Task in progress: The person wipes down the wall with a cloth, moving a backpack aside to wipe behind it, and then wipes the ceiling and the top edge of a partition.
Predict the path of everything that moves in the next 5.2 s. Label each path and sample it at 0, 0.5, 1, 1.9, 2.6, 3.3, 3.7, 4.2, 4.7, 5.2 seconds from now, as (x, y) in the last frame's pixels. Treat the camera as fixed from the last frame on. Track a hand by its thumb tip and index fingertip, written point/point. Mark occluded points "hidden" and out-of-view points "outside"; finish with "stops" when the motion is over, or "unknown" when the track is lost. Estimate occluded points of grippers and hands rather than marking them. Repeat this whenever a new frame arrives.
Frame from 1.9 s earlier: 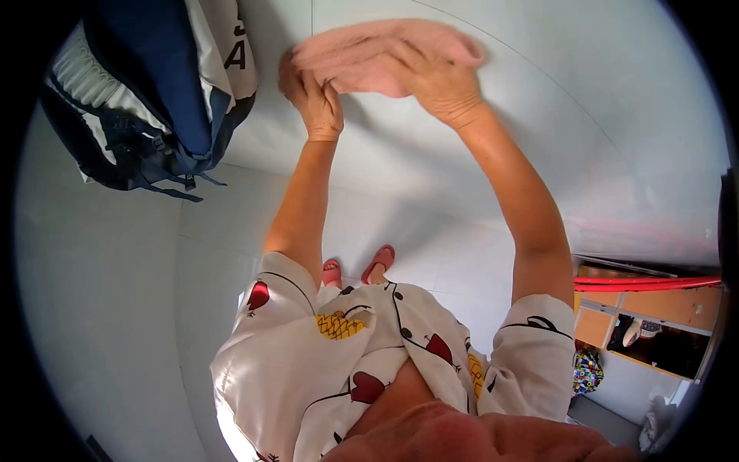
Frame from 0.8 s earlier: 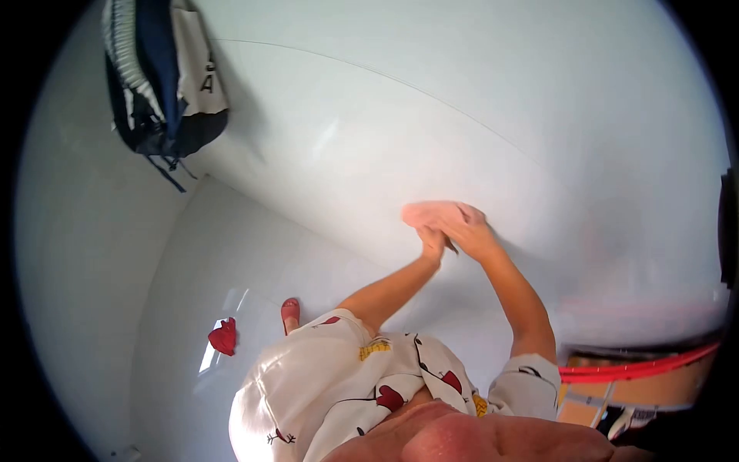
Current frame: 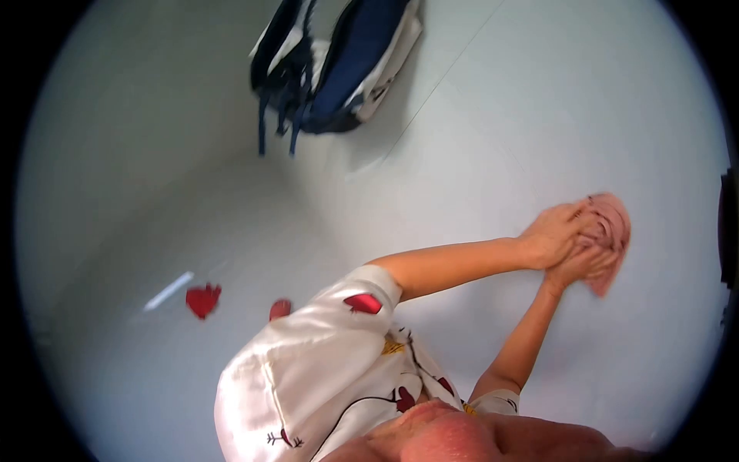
pink cloth: (603, 239) (609, 180) (658, 52) hidden hidden hidden outside outside outside outside
navy and white backpack: (335, 64) (335, 64) (335, 64) (335, 64) (335, 64) (335, 64) (335, 64) (335, 64) (371, 36) (386, 65)
left hand: (575, 236)/(590, 220) (579, 157)/(606, 147) outside outside outside outside outside outside outside (342, 14)/(357, 25)
right hand: (575, 229)/(592, 236) (573, 165)/(616, 179) (621, 31)/(672, 49) unknown

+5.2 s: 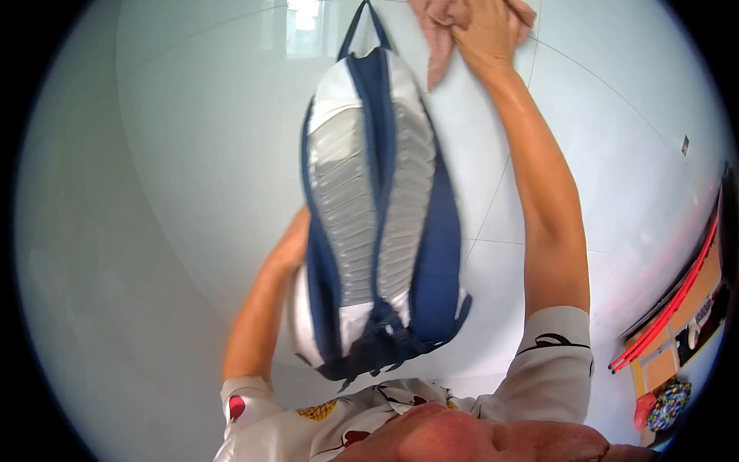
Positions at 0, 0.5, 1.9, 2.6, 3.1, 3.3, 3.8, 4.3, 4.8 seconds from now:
pink cloth: (453, 21) (462, 197) (217, 191) (242, 184) (198, 205) (196, 215) (147, 210) (178, 233) (252, 292)
navy and white backpack: (379, 214) (402, 219) (389, 245) (405, 220) (373, 211) (366, 213) (337, 169) (343, 200) (419, 146)
left hand: (336, 199)/(343, 196) (285, 228)/(297, 199) (226, 206)/(221, 183) (271, 196)/(250, 162) (218, 206)/(193, 184) (216, 216)/(192, 194) (167, 194)/(149, 176) (199, 223)/(170, 212) (269, 299)/(261, 284)
right hand: (459, 13)/outside (413, 122)/(428, 91) (258, 194)/(269, 184) (262, 139)/(281, 122) (208, 183)/(226, 183) (194, 179)/(201, 191) (176, 211)/(148, 199) (173, 220)/(172, 210) (232, 289)/(233, 287)

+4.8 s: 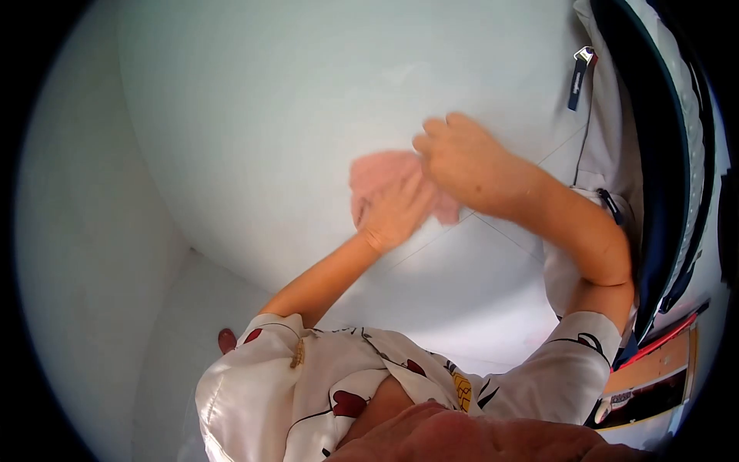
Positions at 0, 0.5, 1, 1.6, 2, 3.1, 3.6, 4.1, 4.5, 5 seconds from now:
pink cloth: (395, 187) (360, 157) outside hidden hidden hidden hidden hidden hidden hidden
navy and white backpack: (647, 173) (639, 164) (664, 149) hidden hidden hidden hidden hidden hidden hidden
left hand: (419, 208)/(424, 184) (376, 172)/(388, 153) (381, 8)/outside unknown
right hand: (444, 181)/(449, 179) (429, 162)/(432, 154) (450, 40)/(433, 5) unknown

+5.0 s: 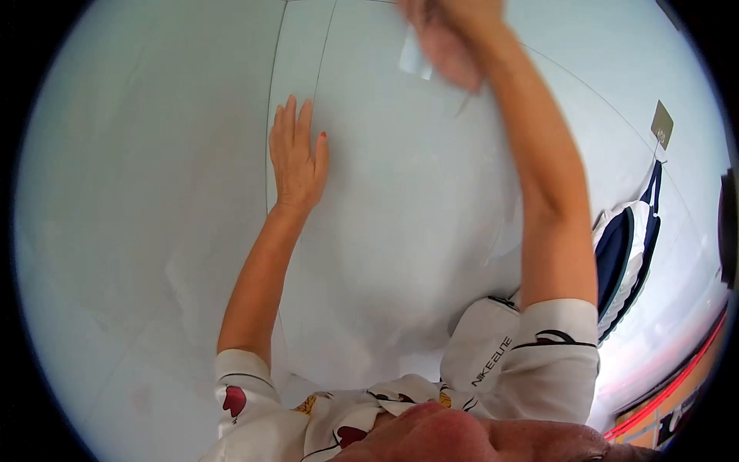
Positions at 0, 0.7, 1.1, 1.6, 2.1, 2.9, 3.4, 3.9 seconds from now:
pink cloth: (445, 40) (627, 81) (526, 114) (351, 224) (355, 80) (276, 225) (297, 276) (393, 227)
left hand: (321, 136)/(305, 100) (313, 156)/(304, 124) (311, 155)/(303, 125) (342, 253)/(331, 226) (283, 240)/(271, 207) (283, 250)/(271, 227) (311, 301)/(300, 276) (388, 193)/(394, 171)
right hand: outside (621, 54)/(616, 41) (510, 76)/(508, 55) (344, 252)/(337, 237) (317, 49)/(320, 28) (271, 253)/(266, 233) (308, 295)/(297, 280) (403, 197)/(397, 180)

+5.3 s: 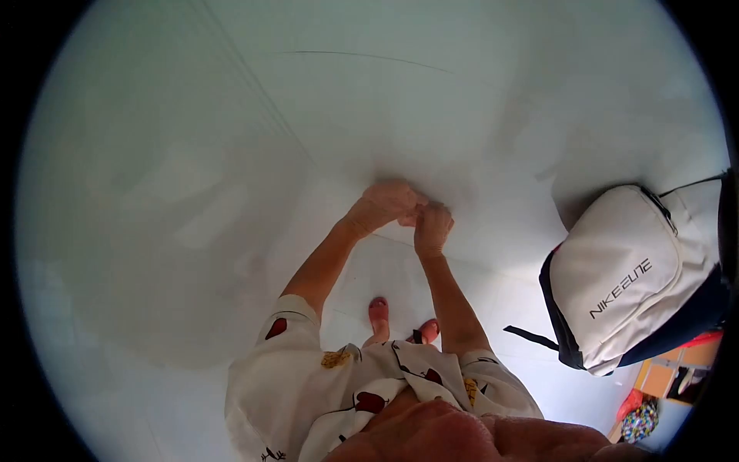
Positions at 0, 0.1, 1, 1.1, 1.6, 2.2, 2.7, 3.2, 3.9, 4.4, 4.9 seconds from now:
pink cloth: (402, 202) (377, 189) (332, 288) (321, 236) (295, 166) (283, 159) hidden hidden hidden hidden hidden
left hand: (405, 204)/(400, 204) (389, 193)/(388, 192) (301, 293)/(292, 299) (292, 256)/(295, 240) (105, 310)/(76, 286) (119, 364)/(80, 348) unknown
right hand: (422, 216)/(419, 210) (397, 201)/(395, 204) (361, 298)/(339, 262) (341, 257)/(328, 229) (280, 186)/(281, 166) (252, 210)/(255, 173) unknown

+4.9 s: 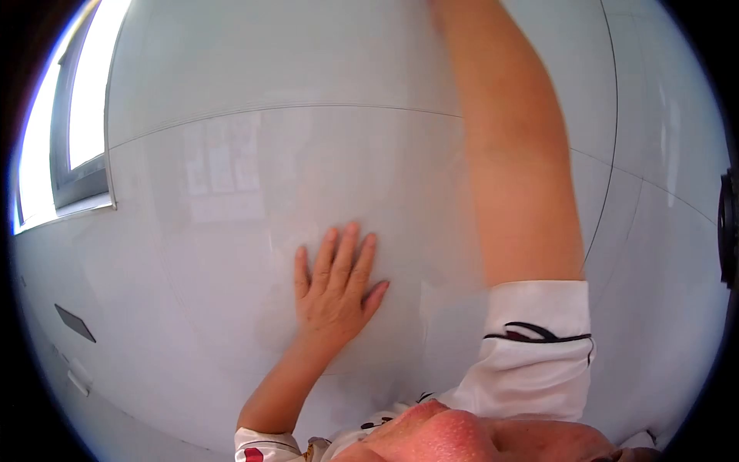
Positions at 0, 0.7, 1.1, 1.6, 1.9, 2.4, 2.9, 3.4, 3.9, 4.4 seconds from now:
pink cloth: (435, 14) (615, 137) (493, 48) (184, 182) (216, 179) (433, 134) (620, 213) (581, 279) (524, 263) (516, 265)
left hand: (373, 283)/(363, 239) (395, 278)/(397, 244) (386, 283)/(396, 254) (157, 237)/(136, 191) (194, 236)/(171, 180) (426, 168)/(425, 116) (621, 210)/(631, 186) (571, 313)/(583, 295) (512, 303)/(527, 280) (525, 221)/(539, 183)
right hand: outside (604, 99)/(604, 96) (429, 24)/(452, 12) (132, 218)/(125, 184) (170, 234)/(166, 212) (361, 153)/(353, 121) (594, 184)/(597, 169) (554, 275)/(560, 261) (479, 275)/(485, 254) (492, 190)/(504, 164)

